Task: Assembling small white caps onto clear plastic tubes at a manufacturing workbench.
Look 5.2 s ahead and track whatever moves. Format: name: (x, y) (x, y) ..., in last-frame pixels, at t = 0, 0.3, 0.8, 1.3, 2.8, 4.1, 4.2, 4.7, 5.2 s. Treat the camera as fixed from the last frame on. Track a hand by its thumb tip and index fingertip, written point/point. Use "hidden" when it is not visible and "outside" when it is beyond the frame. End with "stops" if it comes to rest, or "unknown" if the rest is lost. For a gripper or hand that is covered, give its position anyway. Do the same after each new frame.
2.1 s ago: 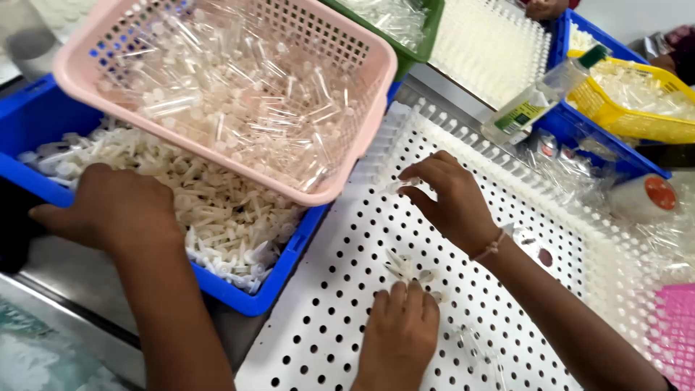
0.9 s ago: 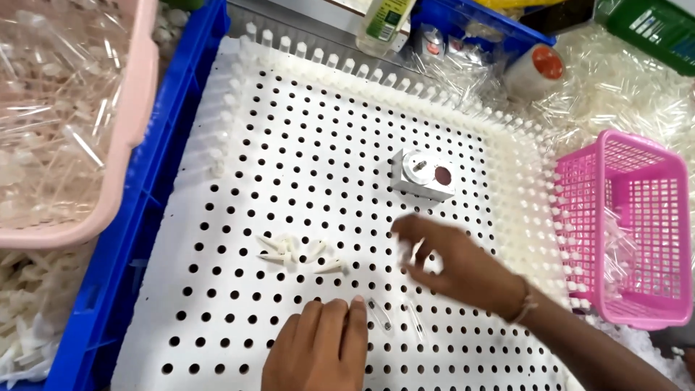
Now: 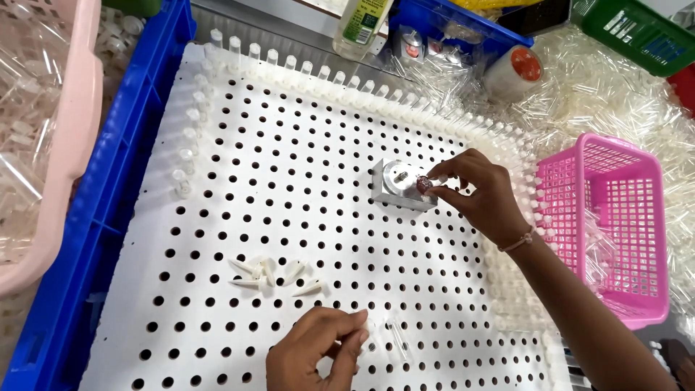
clear plastic tube: (430, 184) (423, 243) (402, 296) (394, 296) (183, 203) stops
small white cap: (367, 323) (376, 305) (371, 311) (362, 315) hidden hidden hidden hidden hidden
clear plastic tube: hidden hidden hidden hidden (417, 288) (435, 211) (404, 259) (382, 291) (216, 219)
small white cap: hidden hidden hidden hidden hidden (367, 311) (365, 303) (350, 306) (183, 234)
left hand: (356, 334)/(364, 311) (366, 309)/(371, 300) (361, 313)/(369, 305) (351, 319)/(355, 315) (322, 319)/(326, 283) (358, 317)/(362, 305) (355, 305)/(361, 295) (342, 310)/(346, 304) (213, 355)/(191, 329)
right hand: (431, 193)/(434, 177) (428, 250)/(430, 231) (402, 320)/(400, 295) (389, 324)/(391, 300) (413, 306)/(400, 281) (433, 217)/(431, 199) (415, 261)/(409, 241) (383, 306)/(376, 286) (213, 234)/(193, 221)

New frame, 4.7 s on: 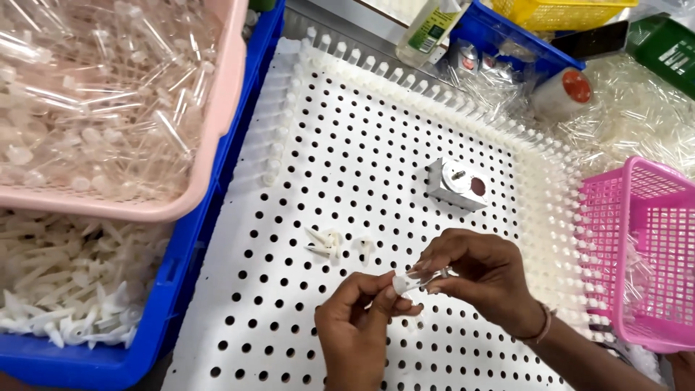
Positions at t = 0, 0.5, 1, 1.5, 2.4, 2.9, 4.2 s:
clear plastic tube: (430, 277) (293, 190) (264, 190) stops
small white cap: (401, 285) (276, 195) hidden hidden hidden hidden hidden
clear plastic tube: (412, 308) (412, 308) (412, 308) (479, 256) (490, 185) (452, 257) (418, 260)
small white cap: hidden hidden hidden hidden hidden (419, 275) (392, 270)
left hand: (393, 287)/(396, 283) (289, 300)/(278, 273) (357, 264)/(355, 226) (380, 276)/(386, 253) (408, 314)/(420, 302) (411, 276)/(417, 272) (380, 275)/(383, 274)
right hand: (434, 286)/(431, 267) (299, 199)/(288, 185) (407, 281)/(419, 252) (467, 271)/(462, 247) (491, 195)/(495, 175) (466, 260)/(466, 242) (416, 264)/(419, 257)

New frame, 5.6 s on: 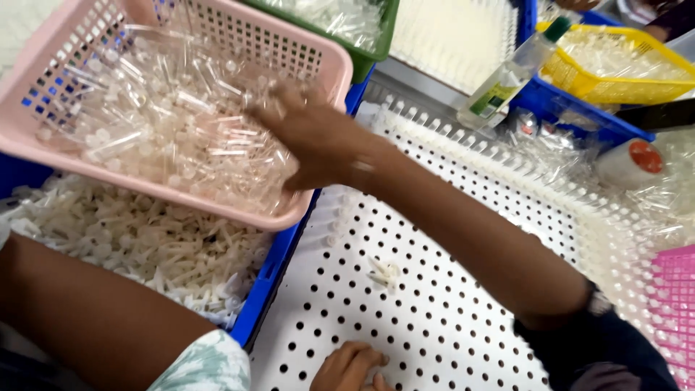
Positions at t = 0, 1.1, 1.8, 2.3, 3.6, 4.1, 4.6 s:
bunch of clear plastic tubes: hidden hidden (174, 149) (194, 142) (518, 316) (527, 324) (520, 324)
left hand: (374, 371)/(372, 374) (381, 359)/(373, 380) (377, 359)/(370, 382) (373, 353)/(371, 376) (520, 337)/(507, 288) (523, 346)/(513, 294) (525, 358)/(510, 289)
right hand: (289, 195)/(243, 103) (157, 181)/(166, 111) (188, 190)/(173, 130) (193, 172)/(183, 125) (500, 335)/(507, 300) (549, 325)/(534, 305) (540, 314)/(523, 292)

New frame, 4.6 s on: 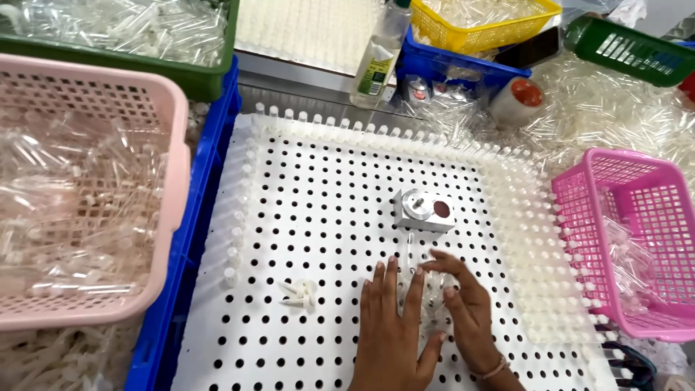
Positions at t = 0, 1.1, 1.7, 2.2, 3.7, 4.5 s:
bunch of clear plastic tubes: (432, 299) (417, 265) (421, 265) (427, 276) (414, 293) (414, 293)
bunch of small white caps: hidden (43, 342) (31, 342) outside (308, 268) (308, 268)
left hand: (442, 331)/(415, 269) (419, 314)/(409, 276) (418, 311)/(408, 275) (419, 315)/(408, 276) (405, 320)/(399, 293) (285, 333)/(285, 318)
right hand: (445, 286)/(429, 266) outside/(55, 370) (79, 366)/(44, 363) outside/(1, 385) (282, 249)/(275, 231) (390, 223)/(376, 215)

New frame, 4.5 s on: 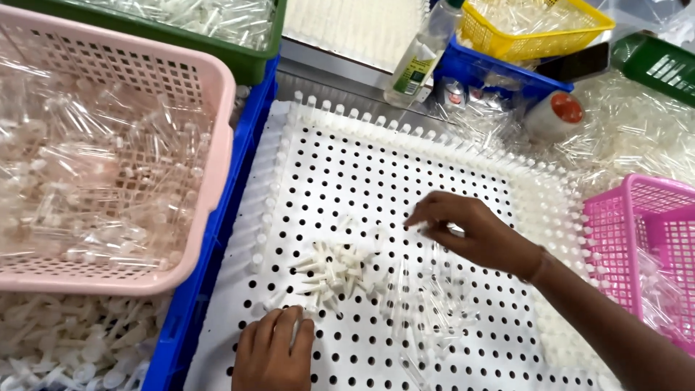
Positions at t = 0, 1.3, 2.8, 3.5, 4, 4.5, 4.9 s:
clear plastic tube: (421, 225) (484, 216) (447, 305) (405, 309) (261, 277) (256, 272) (256, 272)
small white cap: hidden hidden (424, 322) (381, 325) (244, 292) hidden hidden
left hand: (303, 335)/(304, 320) (377, 354)/(383, 335) (415, 322)/(422, 316) (373, 345)/(376, 336) (288, 334)/(281, 303) (347, 363)/(342, 353) (377, 340)/(377, 327)
right hand: (421, 235)/(408, 226) (490, 223)/(491, 207) (464, 307)/(459, 287) (412, 314)/(409, 304) (256, 299)/(248, 278) (395, 297)/(379, 293) (412, 282)/(401, 268)

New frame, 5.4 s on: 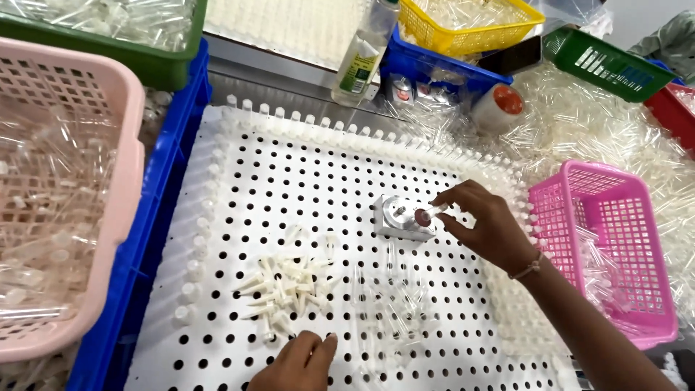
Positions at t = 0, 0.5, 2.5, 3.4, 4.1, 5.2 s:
clear plastic tube: (432, 213) (432, 210) (173, 347) (157, 351) (168, 349) (168, 349)
small white cap: hidden (361, 339) (160, 360) hidden hidden hidden
left hand: (324, 362)/(328, 342) (356, 338)/(357, 329) outside (272, 360)/(267, 342) (270, 346)/(267, 323) (319, 336)/(316, 345)
right hand: (438, 220)/(437, 206) (437, 219)/(433, 201) (185, 359)/(161, 346) (167, 368)/(145, 345) (362, 358)/(349, 349) (434, 264)/(429, 245)

